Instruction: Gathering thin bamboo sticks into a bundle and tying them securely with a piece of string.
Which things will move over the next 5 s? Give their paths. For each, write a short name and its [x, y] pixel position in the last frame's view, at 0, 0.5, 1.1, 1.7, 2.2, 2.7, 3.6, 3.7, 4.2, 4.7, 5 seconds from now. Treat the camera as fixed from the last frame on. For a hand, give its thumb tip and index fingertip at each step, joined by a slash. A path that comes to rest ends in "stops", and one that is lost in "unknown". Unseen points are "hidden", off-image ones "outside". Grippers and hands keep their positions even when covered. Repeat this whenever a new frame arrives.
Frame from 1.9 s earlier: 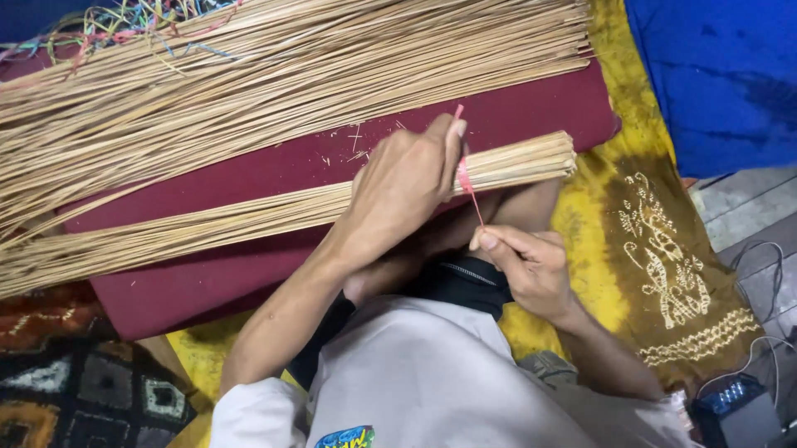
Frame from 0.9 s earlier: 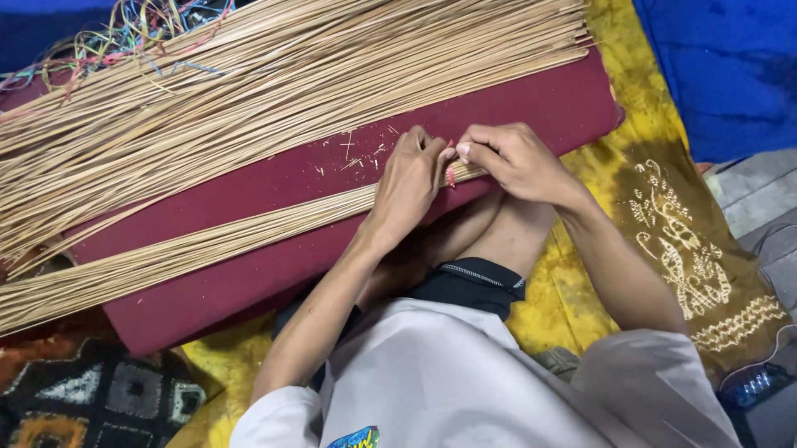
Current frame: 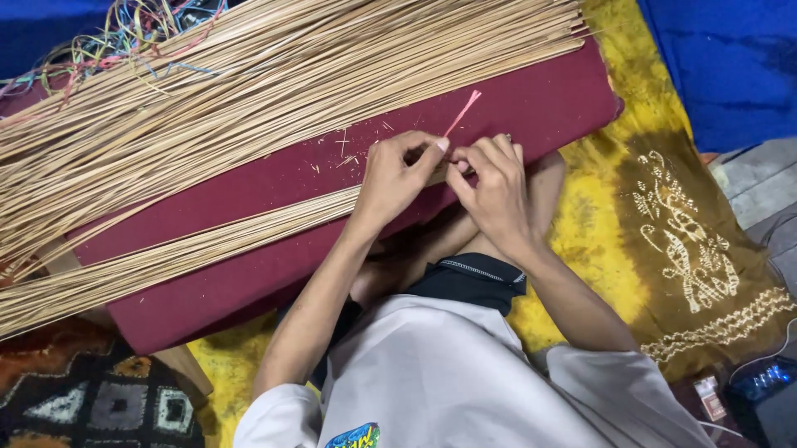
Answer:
pink plastic string: [450, 134] [450, 168] [446, 164] [438, 149] [439, 150] [437, 147] [440, 157] [441, 158] [443, 164] [439, 148] [440, 151]
left hand: [441, 148]/[448, 151] [436, 159]/[448, 160] [439, 163]/[435, 164] [439, 165]/[439, 168] [437, 165]/[438, 170] [439, 164]/[439, 170] [437, 154]/[432, 159] [441, 152]/[433, 156] [439, 165]/[441, 166] [443, 157]/[436, 159] [445, 160]/[440, 163]
right hand: [446, 162]/[451, 162] [449, 160]/[454, 159] [447, 159]/[451, 161] [447, 163]/[448, 130] [442, 158]/[441, 138] [440, 155]/[437, 139] [442, 153]/[444, 155] [444, 153]/[444, 156] [444, 164]/[445, 159] [447, 174]/[441, 152] [447, 174]/[441, 153]

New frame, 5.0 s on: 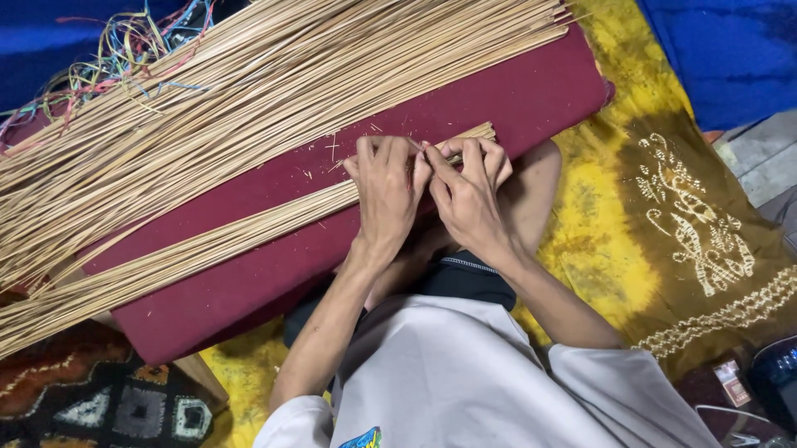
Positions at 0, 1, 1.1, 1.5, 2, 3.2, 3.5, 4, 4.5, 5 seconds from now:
pink plastic string: [421, 146] [435, 152] [435, 151] [429, 151] [432, 154] [440, 143] [431, 154] [430, 154] [436, 150] [439, 135]
left hand: [426, 155]/[422, 158] [412, 166]/[410, 177] [408, 168]/[409, 179] [419, 167]/[409, 168] [426, 165]/[418, 168] [427, 166]/[439, 159] [407, 154]/[414, 151] [420, 164]/[415, 165] [424, 159]/[422, 170] [428, 165]/[428, 172]
right hand: [431, 169]/[423, 148] [453, 124]/[471, 131] [453, 125]/[470, 131] [442, 138]/[445, 126] [426, 142]/[434, 143] [434, 138]/[437, 140] [429, 139]/[433, 141] [428, 140]/[432, 141] [432, 136]/[441, 141] [429, 138]/[441, 142]

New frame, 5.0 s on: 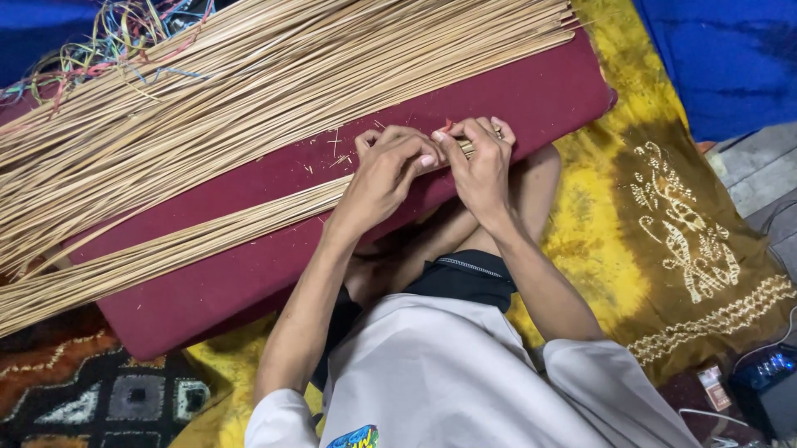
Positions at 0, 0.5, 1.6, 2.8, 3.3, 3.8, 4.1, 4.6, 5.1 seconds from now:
pink plastic string: [446, 132] [440, 145] [448, 132] [441, 149] [442, 154] [443, 140] [441, 134] [437, 150] [430, 149]
left hand: [434, 161]/[434, 168] [415, 162]/[433, 149] [443, 161]/[442, 164] [439, 148]/[438, 138] [437, 154]/[427, 124] [439, 157]/[439, 136] [433, 139]/[446, 128] [435, 145]/[437, 134] [440, 167]/[428, 122]
right hand: [434, 134]/[446, 139] [437, 137]/[445, 137] [438, 135]/[447, 137] [441, 146]/[433, 145] [439, 143]/[430, 144] [440, 136]/[445, 117] [440, 138]/[463, 113] [435, 138]/[461, 116] [432, 136]/[455, 122]

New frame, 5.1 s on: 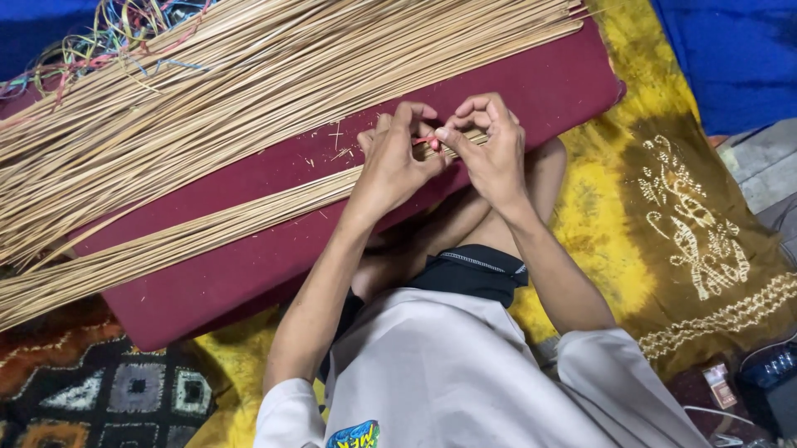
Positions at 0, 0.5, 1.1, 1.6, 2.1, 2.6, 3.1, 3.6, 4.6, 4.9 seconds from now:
small bundle of bamboo sticks: [243, 217] [244, 218] [243, 219] [242, 218] [228, 224] [214, 230] [215, 150] [668, 4] outside outside
pink plastic string: [433, 144] [439, 147] [438, 149] [440, 149] [430, 147] [481, 144] hidden hidden [768, 67] [764, 54]
left hand: [443, 163]/[432, 117] [429, 153]/[426, 139] [417, 173]/[422, 159] [416, 175]/[419, 143] [378, 186]/[361, 165] [324, 204]/[308, 191] [352, 227]/[352, 222] [390, 157]/[393, 144] [627, 34]/[687, 38] [642, 47]/[671, 56]
right hand: [436, 131]/[459, 118] [438, 130]/[462, 117] [443, 129]/[460, 124] [448, 126]/[468, 126] [456, 150]/[449, 122] [480, 141]/[494, 137] [515, 137]/[523, 136] [537, 111]/[552, 119] outside outside

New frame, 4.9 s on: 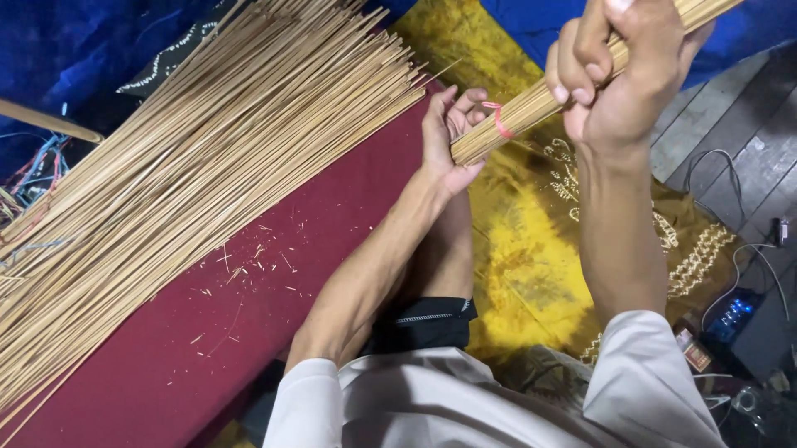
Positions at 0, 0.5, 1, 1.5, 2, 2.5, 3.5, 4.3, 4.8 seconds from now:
small bundle of bamboo sticks: [635, 46] [648, 30] outside outside outside outside stops
pink plastic string: [498, 121] [524, 112] hidden hidden hidden hidden hidden hidden hidden
large pile of loose bamboo sticks: [174, 193] [174, 193] [174, 193] [174, 193] [174, 193] [174, 193] [148, 222] [109, 233] [91, 248]
left hand: [458, 90]/[480, 95] [521, 149]/[527, 95] [515, 86]/[525, 54] [483, 21]/outside [456, 30]/[477, 2] [320, 147]/[321, 131] [104, 378]/[79, 370] [94, 380]/[73, 352] [85, 393]/[68, 358]
right hand: outside/[619, 18] outside/[621, 11] outside outside outside [396, 113]/[391, 105] [390, 73]/[411, 56] [210, 277]/[214, 232] [161, 356]/[159, 299]

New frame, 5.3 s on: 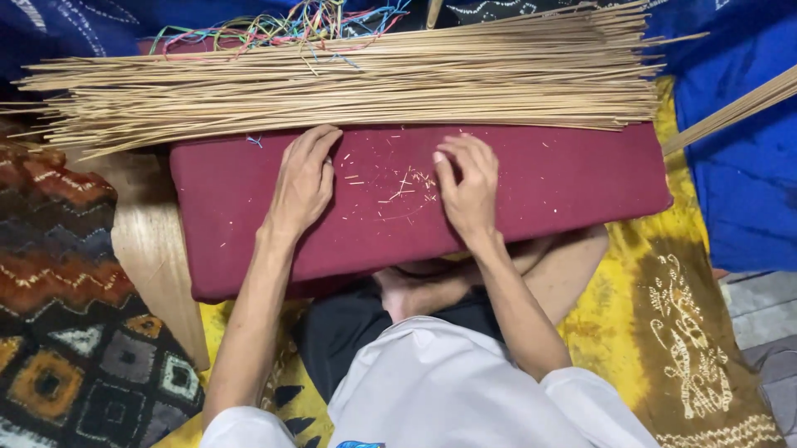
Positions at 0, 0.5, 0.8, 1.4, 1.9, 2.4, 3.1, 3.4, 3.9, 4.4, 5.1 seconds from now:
left hand: [326, 163]/[342, 134] [324, 164]/[342, 135] [323, 166]/[341, 133] [334, 166]/[344, 136] [331, 159]/[342, 134] [336, 160]/[346, 134] [335, 159]/[345, 135] [336, 161]/[345, 136] [337, 157]/[346, 134] [331, 158]/[342, 135] [349, 210]/[324, 176]
right hand: [436, 158]/[436, 149] [380, 168]/[399, 135] [376, 163]/[382, 138] [471, 162]/[471, 139] [505, 163]/[538, 141] [472, 189]/[503, 154] [455, 164]/[463, 133] [401, 178]/[395, 160] [397, 170]/[414, 142] [445, 184]/[438, 150] [501, 168]/[509, 138]

